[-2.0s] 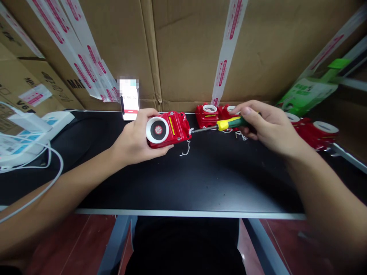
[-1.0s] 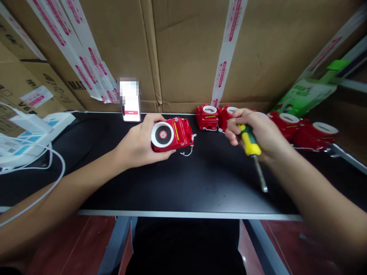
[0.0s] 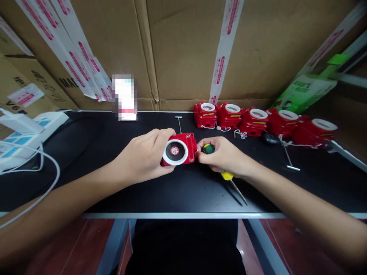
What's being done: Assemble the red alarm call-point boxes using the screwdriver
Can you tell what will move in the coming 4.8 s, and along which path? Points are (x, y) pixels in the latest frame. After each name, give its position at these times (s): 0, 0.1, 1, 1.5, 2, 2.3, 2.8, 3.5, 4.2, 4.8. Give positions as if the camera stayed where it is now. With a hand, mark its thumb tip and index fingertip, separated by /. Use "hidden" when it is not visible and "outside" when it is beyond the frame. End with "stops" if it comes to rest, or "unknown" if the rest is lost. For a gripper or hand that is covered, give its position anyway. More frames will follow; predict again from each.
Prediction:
red alarm box with white ring: (177, 150) (176, 149) (160, 139) (160, 139) (154, 138) stops
green and yellow screwdriver: (227, 174) (226, 174) (229, 166) (213, 147) (210, 152) (207, 157) hidden hidden hidden hidden
short white string: hidden hidden (190, 153) (189, 153) (187, 155) (188, 160) (185, 157) (187, 164) (188, 172) (187, 167)
left hand: (171, 159)/(176, 138) (172, 161)/(174, 138) (164, 150)/(162, 133) (167, 145)/(170, 123) (187, 164)/(190, 149) (184, 159)/(185, 159) (180, 158)/(182, 161) (184, 163)/(186, 165) (187, 170)/(189, 171) (183, 168)/(187, 173)
right hand: (197, 161)/(199, 154) (197, 161)/(199, 154) (196, 150)/(200, 148) (199, 150)/(198, 147) (196, 157)/(195, 157) (192, 161)/(193, 160) (192, 153)/(188, 151) (191, 166)/(187, 166) (194, 177)/(196, 174) (196, 177)/(195, 171)

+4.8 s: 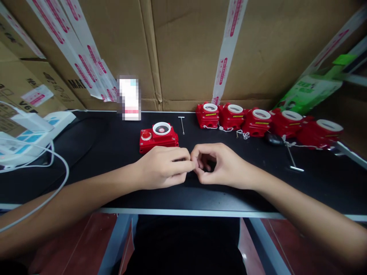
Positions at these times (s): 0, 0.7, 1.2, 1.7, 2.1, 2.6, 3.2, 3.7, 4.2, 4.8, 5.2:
red alarm box with white ring: (159, 137) (159, 137) (159, 137) (159, 137) (159, 137) (159, 137) (157, 137) (157, 148) (168, 158) stops
green and yellow screwdriver: hidden hidden hidden (219, 164) (219, 164) (219, 164) (217, 163) (219, 141) (216, 128) (212, 132) (201, 126)
short white string: (189, 166) (188, 160) (185, 161) (161, 83) (162, 111) (162, 118) stops
tiny silver screw: hidden hidden (193, 158) (208, 142) (200, 129) (186, 126) (175, 123) stops
left hand: (185, 168)/(189, 172) (190, 165)/(190, 159) (186, 159)/(190, 157) (169, 61)/(159, 55) (162, 105)/(161, 104) (157, 113)/(160, 112) (159, 153)/(163, 129) (157, 161)/(165, 138) (164, 173)/(173, 147) (164, 175)/(173, 150) (166, 177)/(175, 150)
right hand: (198, 176)/(197, 171) (191, 174)/(193, 161) (194, 168)/(198, 159) (205, 149)/(212, 142) (199, 133)/(203, 128) (169, 121)/(171, 118) (198, 157)/(201, 151) (205, 129)/(208, 133) (226, 109)/(230, 113) (216, 119)/(224, 117) (196, 117)/(201, 110)

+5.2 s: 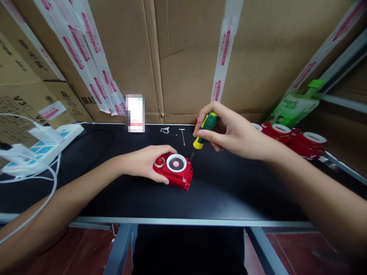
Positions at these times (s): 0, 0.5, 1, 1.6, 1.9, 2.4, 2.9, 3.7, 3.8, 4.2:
red alarm box with white ring: (173, 169) (183, 171) (187, 173) (186, 176) (187, 175) (187, 177) (185, 173) (185, 172) (184, 173) (183, 177)
green and yellow screwdriver: (201, 140) (203, 139) (212, 143) (211, 144) (212, 144) (214, 147) (209, 143) (204, 143) (202, 144) (204, 149)
left hand: (169, 186)/(177, 160) (182, 189)/(182, 164) (186, 189)/(188, 163) (185, 193)/(188, 165) (184, 194)/(188, 164) (182, 196)/(191, 165) (186, 190)/(189, 161) (184, 190)/(189, 161) (183, 190)/(188, 161) (179, 195)/(188, 165)
right hand: (197, 132)/(200, 126) (192, 121)/(204, 118) (206, 123)/(205, 122) (206, 126)/(212, 123) (206, 123)/(205, 122) (215, 125)/(204, 124) (204, 131)/(205, 122) (207, 123)/(204, 116) (208, 122)/(202, 116) (215, 127)/(201, 120)

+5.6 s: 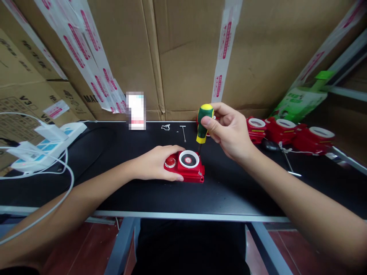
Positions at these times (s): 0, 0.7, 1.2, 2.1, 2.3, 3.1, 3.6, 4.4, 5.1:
green and yellow screwdriver: (202, 134) (201, 134) (201, 134) (203, 133) (202, 131) (203, 136) (203, 137) (209, 141) (210, 138)
right hand: (202, 119)/(203, 114) (206, 118)/(196, 119) (213, 114)/(195, 111) (200, 120)/(201, 116) (202, 118)/(197, 119) (203, 118)/(202, 119) (212, 113)/(203, 126) (226, 105)/(197, 126) (222, 110)/(213, 126)

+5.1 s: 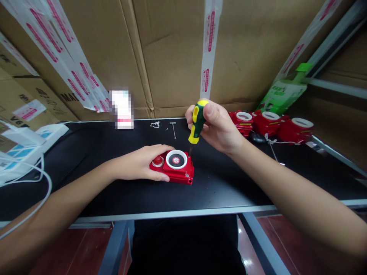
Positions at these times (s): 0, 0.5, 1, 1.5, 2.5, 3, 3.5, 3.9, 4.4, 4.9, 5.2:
red alarm box with white ring: (173, 166) (173, 166) (172, 166) (172, 165) (172, 165) (178, 150) (176, 147) (177, 149) stops
green and yellow screwdriver: (195, 133) (193, 133) (192, 134) (194, 133) (195, 131) (192, 110) (191, 99) stops
left hand: (170, 180)/(178, 153) (170, 181)/(178, 153) (170, 181)/(178, 152) (170, 180)/(176, 152) (170, 179)/(176, 152) (177, 162)/(180, 140) (177, 158)/(179, 139) (176, 161)/(180, 141) stops
right hand: (204, 103)/(198, 121) (210, 99)/(189, 119) (212, 87)/(183, 119) (212, 93)/(193, 112) (215, 89)/(198, 119) (209, 74)/(196, 101) (196, 82)/(194, 96) (197, 86)/(189, 103) (197, 79)/(186, 107) (200, 79)/(187, 100) (200, 75)/(188, 105)

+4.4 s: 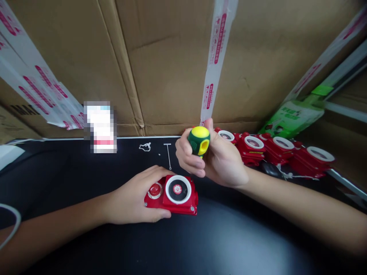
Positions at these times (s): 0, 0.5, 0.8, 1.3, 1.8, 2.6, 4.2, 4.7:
green and yellow screwdriver: (198, 149) (197, 149) (200, 147) (201, 150) (209, 158) (202, 165) (206, 172) hidden
right hand: (208, 112)/(189, 154) (217, 120)/(189, 141) (216, 109)/(192, 150) (219, 126)/(197, 150) (207, 122)/(206, 172) (226, 134)/(204, 150) (203, 152)/(228, 167) unknown

